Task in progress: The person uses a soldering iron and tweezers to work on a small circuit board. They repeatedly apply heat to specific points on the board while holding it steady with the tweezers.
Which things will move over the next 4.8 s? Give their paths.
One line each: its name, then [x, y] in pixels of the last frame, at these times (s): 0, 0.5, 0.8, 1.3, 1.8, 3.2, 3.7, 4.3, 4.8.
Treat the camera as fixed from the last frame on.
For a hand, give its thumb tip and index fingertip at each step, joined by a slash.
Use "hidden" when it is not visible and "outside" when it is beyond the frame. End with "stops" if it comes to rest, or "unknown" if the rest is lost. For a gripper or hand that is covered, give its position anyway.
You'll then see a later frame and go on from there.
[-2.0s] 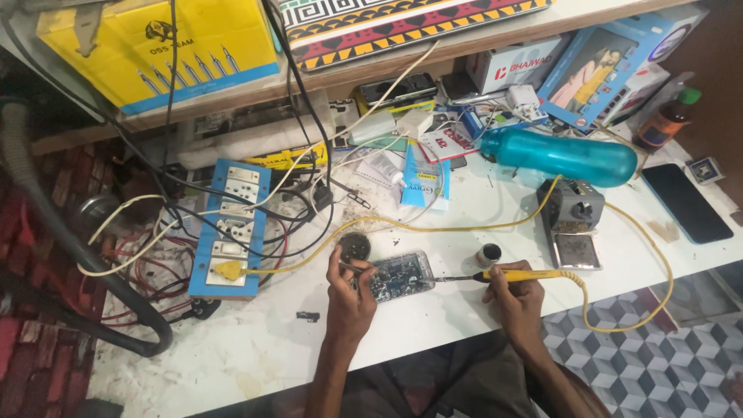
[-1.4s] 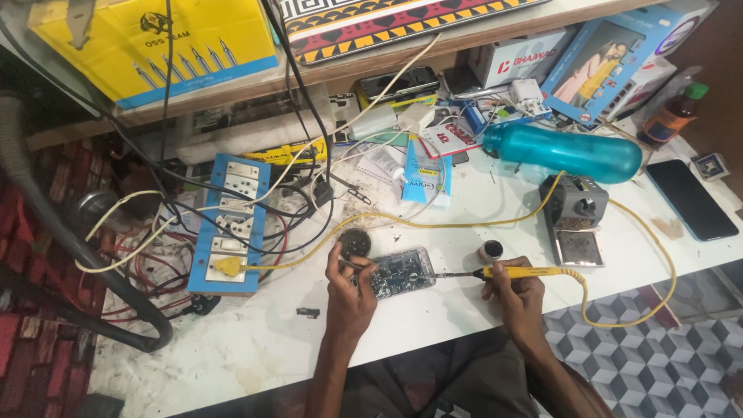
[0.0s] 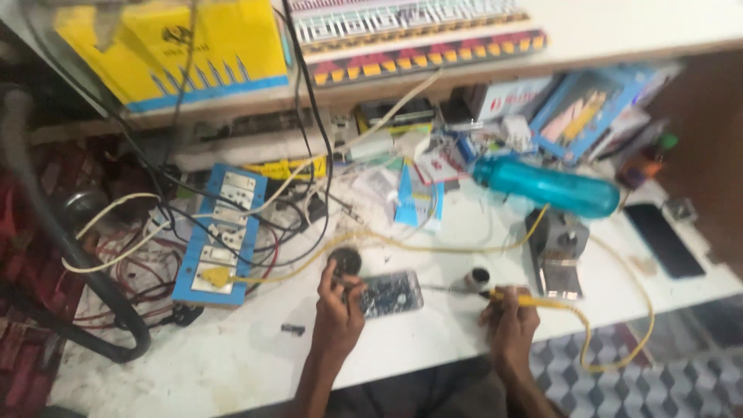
yellow soldering iron: [499, 296] [504, 297] [505, 295] [503, 293] [522, 289] [502, 292] [492, 290] stops
left hand: [360, 285]/[332, 259] [362, 284]/[335, 257] [362, 283]/[337, 257] [360, 285]/[335, 260] [362, 284]/[343, 260] [362, 283]/[347, 262] [354, 283]/[331, 259] [356, 284]/[339, 267] [354, 281]/[346, 267]
right hand: [513, 287]/[499, 290] [519, 285]/[505, 289] [513, 284]/[500, 292] [511, 285]/[500, 290] [535, 289]/[523, 284] [520, 278]/[503, 286] [499, 279]/[485, 285] [488, 280]/[481, 289] [491, 280]/[485, 289]

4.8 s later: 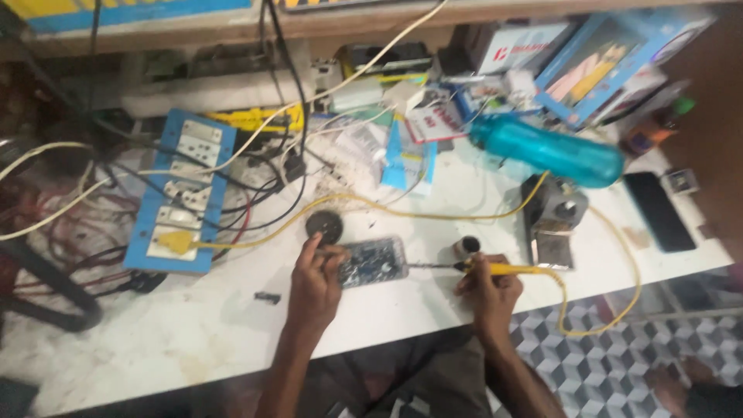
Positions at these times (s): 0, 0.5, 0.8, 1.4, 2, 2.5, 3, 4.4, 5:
left hand: [336, 254]/[327, 238] [327, 258]/[306, 233] [325, 260]/[306, 236] [329, 257]/[311, 235] [326, 255]/[307, 235] [326, 256]/[306, 233] [328, 258]/[308, 238] stops

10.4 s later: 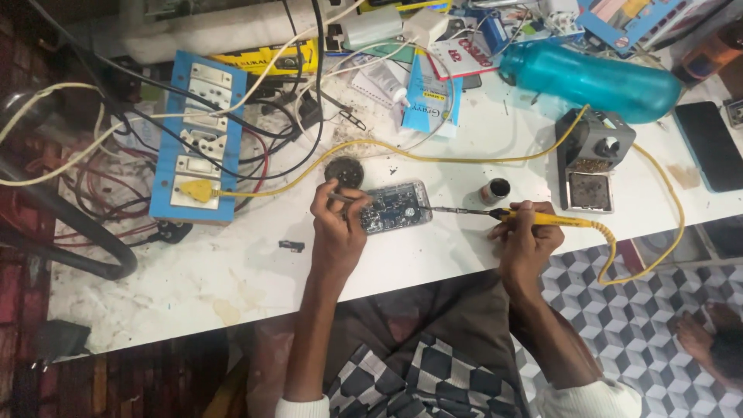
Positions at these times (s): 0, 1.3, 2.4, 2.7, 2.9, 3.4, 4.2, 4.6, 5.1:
left hand: [358, 203]/[333, 182] [358, 203]/[333, 183] [357, 201]/[332, 176] [359, 201]/[332, 179] [360, 204]/[336, 185] [362, 201]/[337, 181] [367, 204]/[347, 187] [364, 198]/[347, 178] [365, 190]/[350, 177]
right hand: [529, 202]/[516, 211] [522, 199]/[508, 210] [516, 196]/[502, 206] [517, 196]/[503, 206] [518, 197]/[504, 206] [521, 198]/[506, 204] [519, 202]/[504, 210] stops

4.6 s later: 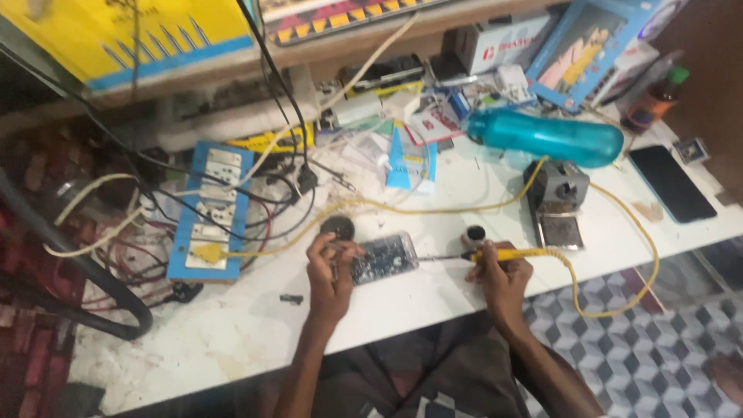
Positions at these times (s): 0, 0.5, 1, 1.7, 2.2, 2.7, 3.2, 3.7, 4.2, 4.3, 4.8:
left hand: [349, 249]/[333, 232] [350, 242]/[336, 232] [347, 250]/[327, 235] [350, 255]/[328, 242] [346, 251]/[317, 227] stops

